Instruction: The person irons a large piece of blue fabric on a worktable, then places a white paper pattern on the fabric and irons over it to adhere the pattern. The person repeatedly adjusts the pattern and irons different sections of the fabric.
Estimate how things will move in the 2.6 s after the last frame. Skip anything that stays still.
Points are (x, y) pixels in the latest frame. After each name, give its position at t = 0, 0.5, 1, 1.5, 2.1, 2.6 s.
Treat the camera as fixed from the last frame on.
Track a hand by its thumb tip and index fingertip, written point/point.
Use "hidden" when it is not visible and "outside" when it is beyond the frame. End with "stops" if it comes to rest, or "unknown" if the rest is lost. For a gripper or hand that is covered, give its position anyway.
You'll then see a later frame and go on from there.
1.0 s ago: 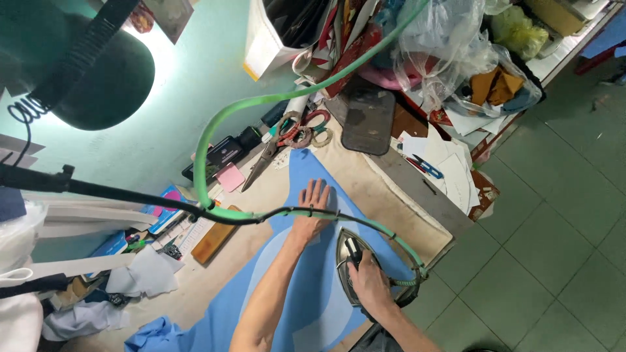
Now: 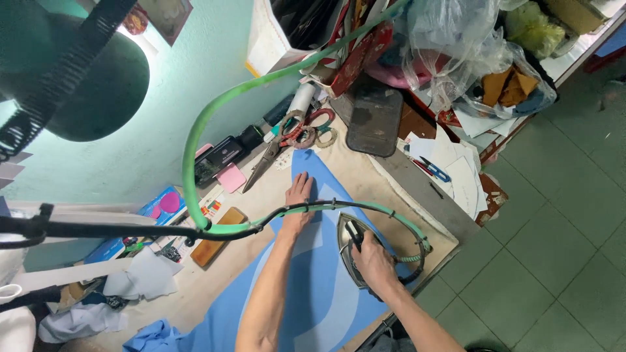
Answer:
steam iron with black handle: (359, 253) (341, 217) (326, 194) (326, 194) (343, 217) (339, 211)
left hand: (322, 202)/(311, 179) (311, 199)/(301, 179) (323, 310)/(315, 297) (321, 325)/(315, 313) (326, 328)/(320, 314) (340, 331)/(332, 319)
right hand: (355, 245)/(364, 241) (337, 209)/(344, 200) (322, 187)/(327, 180) (323, 184)/(328, 177) (337, 206)/(346, 201) (333, 204)/(342, 199)

